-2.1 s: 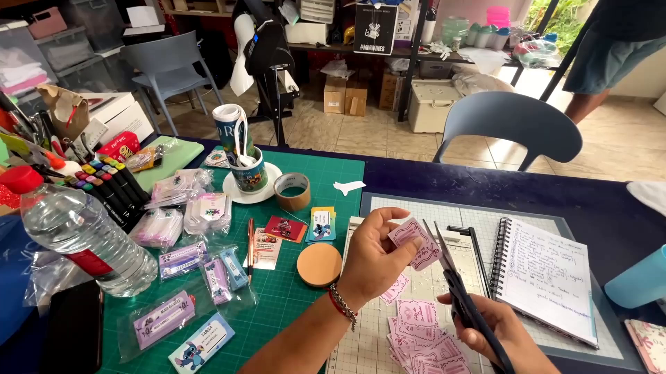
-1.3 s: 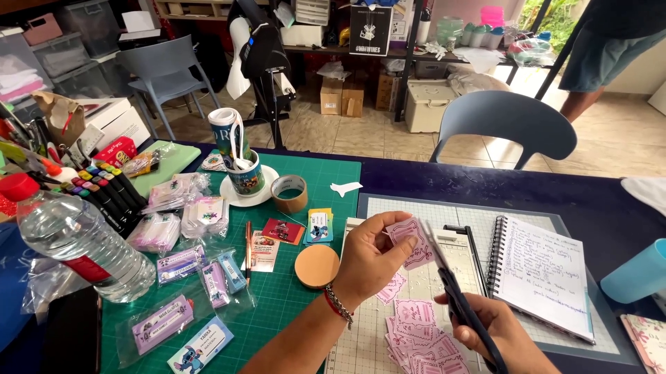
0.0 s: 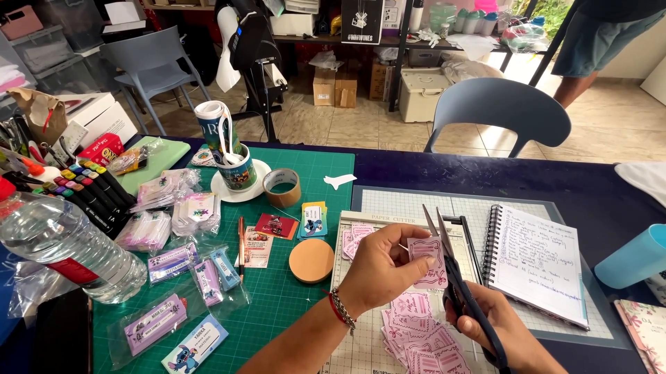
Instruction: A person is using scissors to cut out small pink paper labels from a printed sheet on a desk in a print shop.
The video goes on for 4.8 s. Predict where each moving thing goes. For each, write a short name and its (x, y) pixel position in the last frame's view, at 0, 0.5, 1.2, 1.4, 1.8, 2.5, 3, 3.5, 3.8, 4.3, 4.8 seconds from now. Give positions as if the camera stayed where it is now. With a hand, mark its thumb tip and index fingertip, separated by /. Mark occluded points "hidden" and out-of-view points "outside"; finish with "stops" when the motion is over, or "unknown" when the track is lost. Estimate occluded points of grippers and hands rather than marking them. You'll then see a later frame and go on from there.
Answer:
pink paper label: (427, 263) (428, 263) (422, 256) (418, 252) (415, 247) (407, 239) (403, 236) (405, 236) (411, 243) (416, 250) (417, 248)
left hand: (432, 263)/(429, 239) (433, 263)/(430, 240) (426, 253)/(418, 230) (422, 248)/(415, 226) (420, 244)/(411, 226) (414, 240)/(414, 222) (412, 238)/(413, 219) (413, 239)/(413, 221) (418, 247)/(419, 226) (427, 253)/(426, 235) (426, 252)/(426, 234)
right hand: (457, 315)/(447, 316) (457, 316)/(448, 315) (458, 315)/(432, 292) (459, 315)/(433, 292) (460, 316)/(433, 296) (458, 318)/(434, 299) (453, 317)/(434, 300) (449, 313)/(434, 301) (457, 315)/(430, 293) stops

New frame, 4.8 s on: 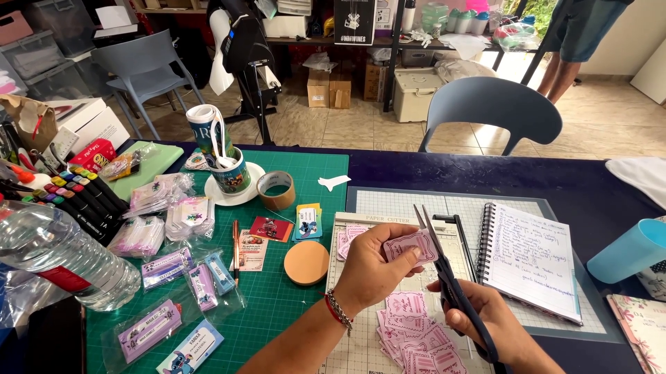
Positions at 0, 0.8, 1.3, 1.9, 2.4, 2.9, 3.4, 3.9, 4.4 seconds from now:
pink paper label: (410, 248) (404, 243) (398, 234) (393, 228) (391, 225) (391, 225) (396, 229) (400, 235) (401, 235)
left hand: (420, 252)/(419, 234) (411, 245)/(406, 222) (405, 235)/(396, 216) (399, 229)/(390, 213) (394, 228)/(386, 210) (395, 228)/(385, 210) (401, 234)/(391, 215) (406, 239)/(397, 220) (406, 238)/(397, 220)

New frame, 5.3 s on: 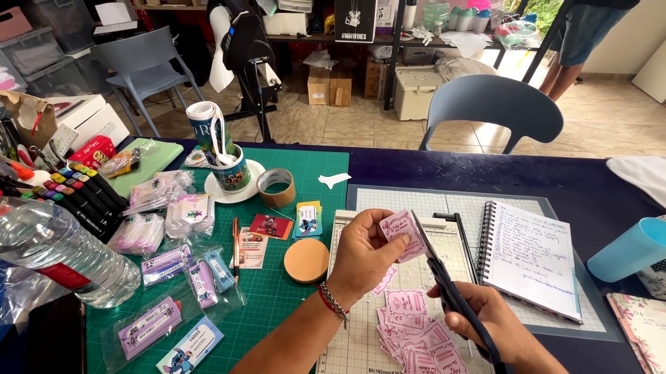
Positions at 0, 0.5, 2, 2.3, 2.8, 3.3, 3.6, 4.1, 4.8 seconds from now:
dark-handled scissors: (441, 275) (442, 274) (471, 253) (453, 267) (457, 267) (457, 269) (457, 268) (454, 266) (452, 267)
pink paper label: hidden hidden (411, 292) (422, 250) (433, 255) (432, 256) (432, 256) (428, 250) (416, 241)
left hand: (408, 238)/(399, 220) (408, 237)/(399, 219) (412, 295)/(417, 271) (421, 255)/(425, 235) (433, 266)/(434, 239) (435, 266)/(435, 239) (434, 266)/(434, 238) (423, 255)/(432, 243) (423, 255)/(424, 236)
right hand: (446, 314)/(429, 301) (443, 312)/(429, 302) (457, 278)/(448, 264) (457, 311)/(432, 306) (458, 309)/(434, 294) (455, 305)/(437, 298) (456, 304)/(436, 298) (457, 305)/(432, 277) (455, 306)/(429, 280)

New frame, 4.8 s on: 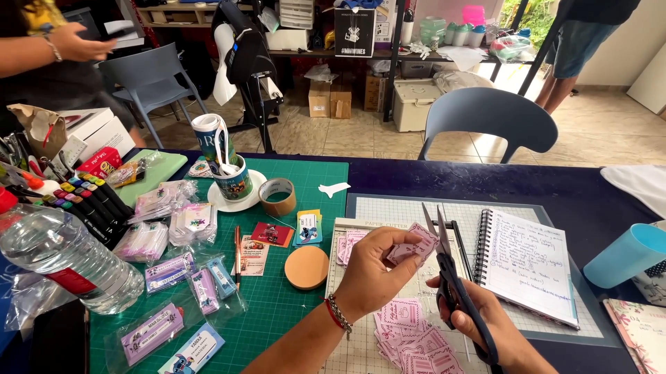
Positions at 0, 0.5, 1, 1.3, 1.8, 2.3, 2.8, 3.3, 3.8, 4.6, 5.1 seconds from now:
pink paper label: (413, 246) (408, 240) (415, 251) (416, 254) (416, 255) (418, 255) (414, 249) (405, 242) (399, 237) (404, 243) (422, 263)
left hand: (420, 260)/(421, 242) (409, 252)/(410, 223) (414, 258)/(420, 230) (417, 261)/(423, 238) (420, 261)/(423, 239) (421, 261)/(424, 239) (414, 252)/(411, 230) (404, 242)/(400, 224) (397, 236)/(392, 219) (403, 244)/(398, 222) (422, 262)/(420, 241)
right hand: (452, 311)/(427, 286) (450, 312)/(426, 291) (457, 314)/(423, 284) (456, 315)/(422, 284) (453, 314)/(425, 284) (452, 312)/(426, 287) (453, 311)/(428, 289) (449, 314)/(427, 295) (448, 317)/(425, 302) (451, 320)/(424, 296) (451, 316)/(442, 319)

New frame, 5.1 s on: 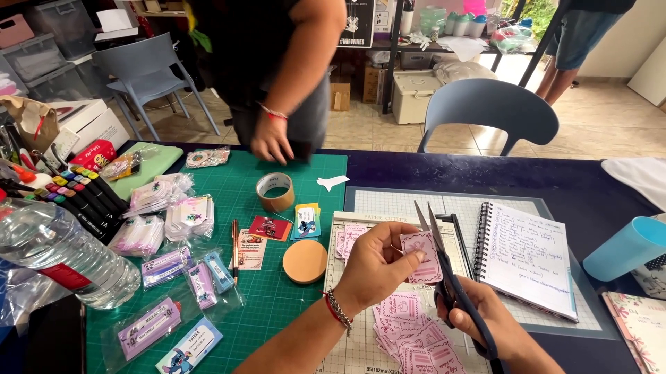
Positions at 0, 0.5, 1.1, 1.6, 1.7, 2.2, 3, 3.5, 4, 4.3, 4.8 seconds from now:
pink paper label: (421, 257) (422, 257) (421, 256) (411, 244) (408, 242) (405, 240) (396, 232) (393, 232) (393, 231) (392, 231) (405, 242)
left hand: (422, 255)/(420, 234) (422, 256)/(419, 235) (422, 256)/(420, 233) (409, 241)/(404, 225) (408, 238)/(404, 223) (406, 237)/(401, 223) (400, 231)/(401, 216) (399, 231)/(401, 216) (398, 229)/(400, 215) (398, 229)/(400, 216) (408, 240)/(412, 226)
right hand: (450, 309)/(441, 312) (449, 310)/(442, 312) (449, 308)/(445, 310) (450, 307)/(427, 288) (449, 307)/(427, 289) (448, 308)/(428, 290) (448, 310)/(428, 297) (442, 310)/(428, 298) (441, 308)/(428, 298) (438, 308)/(427, 300) (446, 308)/(427, 292)

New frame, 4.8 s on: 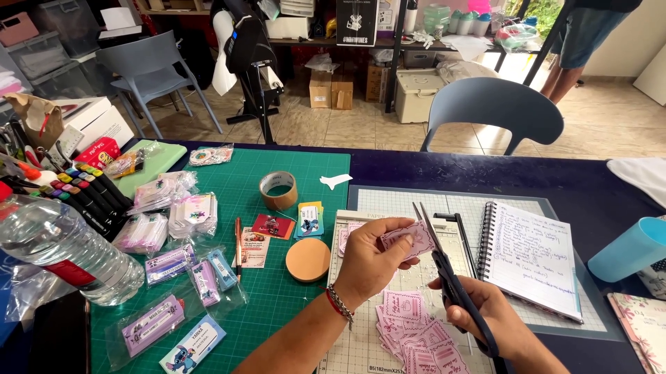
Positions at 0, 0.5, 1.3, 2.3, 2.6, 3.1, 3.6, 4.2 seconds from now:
pink paper label: (408, 241) (409, 241) (412, 244) (409, 242) (407, 241) (402, 235) (395, 228) (384, 219)
left hand: (411, 240)/(415, 226) (411, 239)/(416, 224) (416, 243)/(422, 228) (414, 241)/(412, 223) (412, 239)/(408, 222) (405, 233)/(399, 214) (400, 229)/(389, 205) (389, 222)/(385, 200)

